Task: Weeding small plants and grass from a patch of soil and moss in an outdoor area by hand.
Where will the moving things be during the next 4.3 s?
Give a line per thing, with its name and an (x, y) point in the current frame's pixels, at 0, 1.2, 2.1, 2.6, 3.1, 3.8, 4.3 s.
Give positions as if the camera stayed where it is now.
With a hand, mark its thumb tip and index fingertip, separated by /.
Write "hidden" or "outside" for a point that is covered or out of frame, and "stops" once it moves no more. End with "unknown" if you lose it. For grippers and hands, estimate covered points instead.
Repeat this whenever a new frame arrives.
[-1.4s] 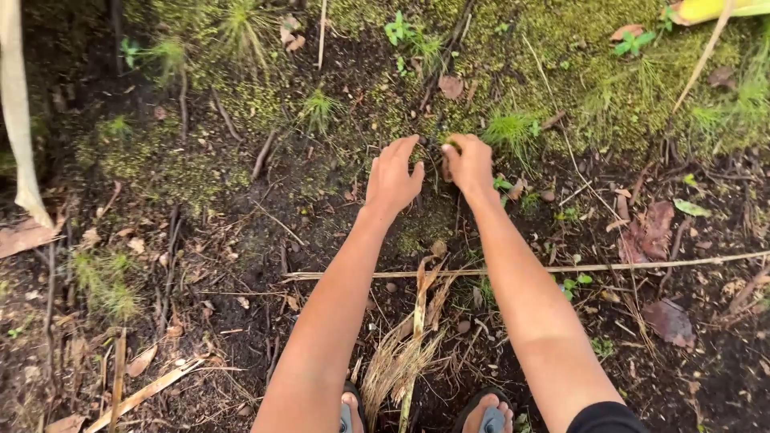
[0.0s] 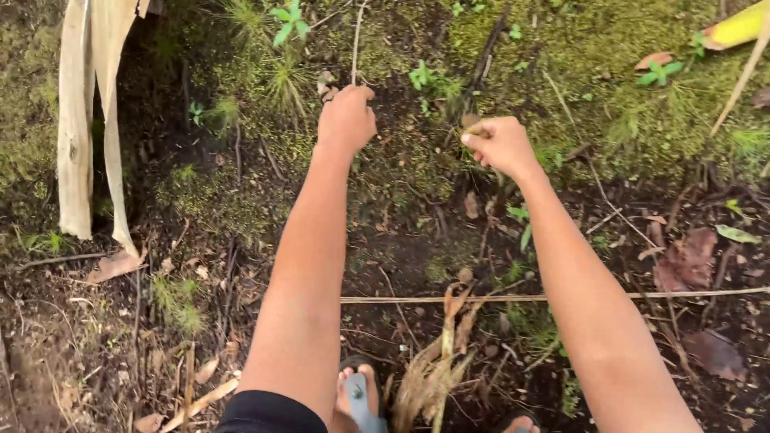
small green grass tuft: (355, 106) (364, 136) (364, 206) (421, 172) (422, 173) (413, 192) (412, 195)
small bright leafy seedling: (421, 76) (421, 76) (421, 76) (415, 72) (428, 88) (406, 172) (405, 174)
wispy grass tuft: (450, 91) (450, 91) (450, 91) (450, 91) (450, 91) (450, 91) (437, 82)
left hand: (365, 108)/(368, 97) (362, 147)/(367, 146) (351, 205)/(353, 201) (423, 175)/(404, 161) (418, 184)/(408, 164) (401, 181)/(411, 162) (401, 184)/(412, 171)
right hand: (466, 139)/(465, 138) (391, 173)/(396, 154) (406, 148)/(407, 148) (414, 89)/(424, 71) (438, 91)/(430, 91) (451, 108)/(445, 95) (442, 87)/(437, 78)

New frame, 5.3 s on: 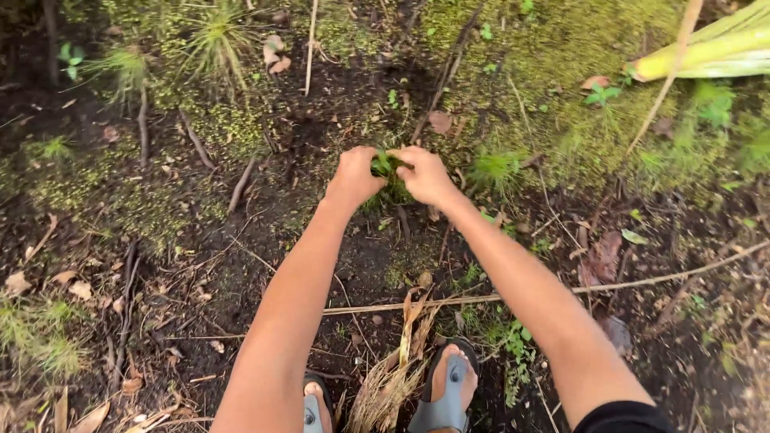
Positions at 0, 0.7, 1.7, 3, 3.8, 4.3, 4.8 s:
small green grass tuft: (379, 192) (450, 182) hidden hidden hidden hidden hidden
bushy bright green grass clump: (494, 168) (494, 168) (491, 177) (433, 209) (433, 192) (421, 199) (466, 188)
left hand: (380, 178)/(380, 163) (437, 181)/(444, 169) (454, 182)/(461, 167) (400, 215)/(411, 191) (410, 202)/(411, 179) (391, 214)/(402, 181) (437, 185)/(453, 163)
right hand: (400, 166)/(390, 151) (480, 185)/(497, 149) (495, 178)/(492, 173) (477, 221)/(467, 209) (500, 119)/(496, 115) (513, 97)/(517, 95) (480, 152)/(473, 159)

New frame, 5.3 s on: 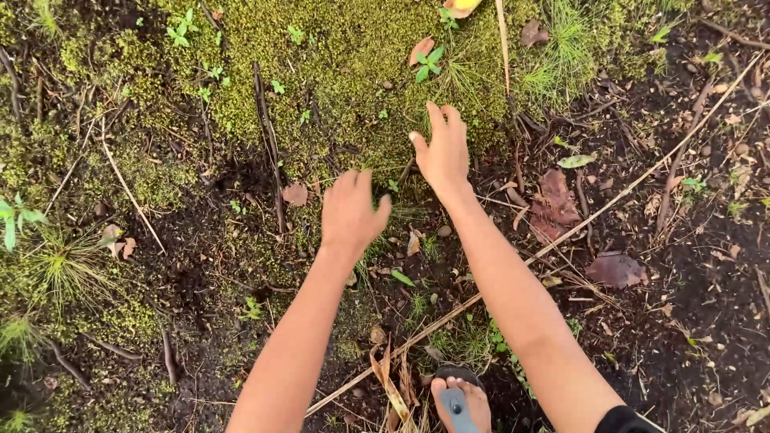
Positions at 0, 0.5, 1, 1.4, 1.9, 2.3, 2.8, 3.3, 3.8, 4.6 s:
small broadleaf weed: (428, 64) (428, 64) (428, 64) (428, 64) (414, 72) (377, 114) (327, 168) stops
left hand: (384, 196)/(365, 171) (391, 152)/(391, 143) (377, 139)/(383, 141) (373, 158)/(376, 159) (404, 118)/(400, 109) (371, 122)/(376, 117) (401, 124)/(400, 119) (360, 149)/(358, 143) (255, 233)/(265, 232) (128, 288)/(93, 275)
right hand: (415, 134)/(431, 104) (435, 120)/(434, 122) (368, 200)/(364, 191) (426, 83)/(432, 68) (423, 80)/(419, 79) (377, 183)/(383, 183) (448, 78)/(447, 66) (444, 92)/(448, 94) (282, 239)/(286, 239) (97, 257)/(69, 229)

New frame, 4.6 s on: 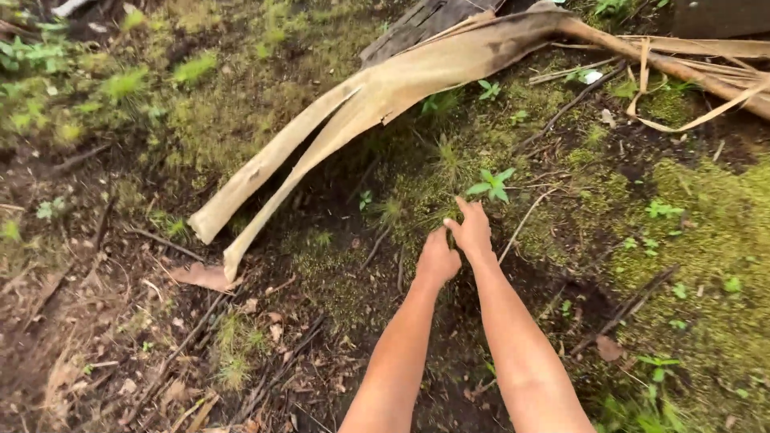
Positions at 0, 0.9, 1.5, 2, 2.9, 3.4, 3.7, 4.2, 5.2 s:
large spiky grass tuft: (440, 219) (448, 237) (514, 345) (496, 317) stops
thin pale grass tuft: (391, 210) (391, 210) (391, 210) (391, 210) (467, 293) hidden hidden hidden hidden
weed with pointed pale green leaves: (492, 184) (492, 184) (492, 184) (492, 184) (492, 184) (492, 184) (501, 176) (485, 177) (528, 329)
left hand: (450, 254)/(440, 226) (436, 250)/(427, 232) (492, 307)/(496, 299) (382, 237)/(373, 223) (436, 243)/(431, 229) (530, 310)/(513, 285) (506, 339)/(514, 308) (508, 338)/(511, 331) outside/(607, 427)
right hand: (446, 220)/(459, 196) (463, 229)/(463, 223) (516, 325)/(527, 319) (392, 219)/(394, 197) (483, 299)/(477, 290) (511, 225)/(510, 220) (496, 193)/(499, 186) (494, 199)/(492, 203) outside

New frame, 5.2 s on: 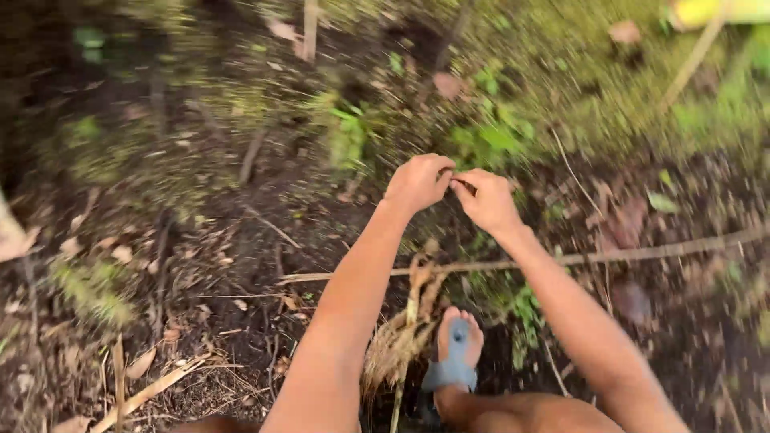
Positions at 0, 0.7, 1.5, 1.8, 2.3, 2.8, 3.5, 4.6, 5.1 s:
dry brown leaf strip: (421, 274) (421, 274) (421, 274) (421, 274) (430, 259) (443, 192) (453, 216) stops
left hand: (448, 174)/(450, 168) (459, 255)/(464, 245) (465, 283)/(466, 278) (446, 292)/(457, 282) (461, 275)/(461, 273) (475, 217)/(483, 210) (473, 305)/(471, 304) (462, 152)/(461, 127) (489, 211)/(498, 197)
right hand: (452, 187)/(452, 180) (480, 246)/(474, 239) (487, 268)/(483, 265) (467, 288)/(472, 271) (483, 282)/(474, 267) (498, 205)/(501, 210) (489, 304)/(492, 306) (483, 154)/(484, 151) (516, 203)/(513, 199)

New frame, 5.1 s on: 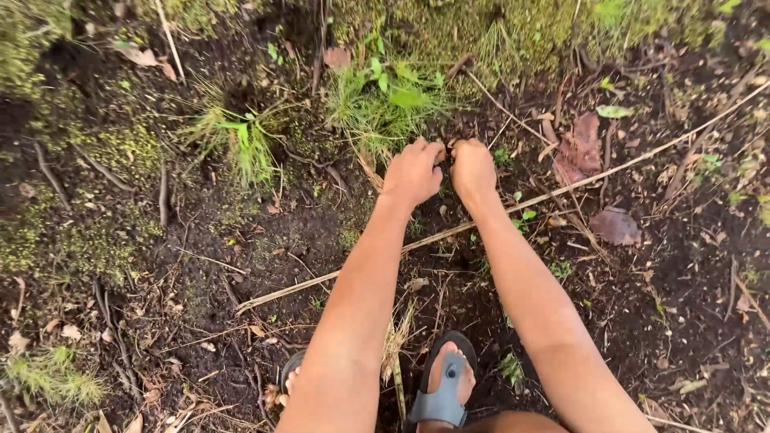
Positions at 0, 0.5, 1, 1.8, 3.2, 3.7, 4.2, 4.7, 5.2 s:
weed with small round leaves: (522, 215) (522, 215) (522, 215) (522, 215) (513, 239) (416, 125) (391, 77) (325, 112) (325, 112)
left hand: (430, 170)/(436, 154) (366, 125)/(335, 97) (433, 152)/(437, 137) (413, 174)/(420, 160) (481, 253)/(484, 253) (412, 126)/(411, 115) (365, 95)/(369, 94) (433, 77)/(432, 73) (442, 22)/(439, 14)
right hand: (460, 154)/(457, 150) (437, 110)/(430, 89) (499, 159)/(506, 144) (432, 136)/(430, 108) (506, 265)/(502, 252) (419, 127)/(421, 118) (453, 90)/(448, 93) (499, 45)/(506, 48) (490, 48)/(489, 45)

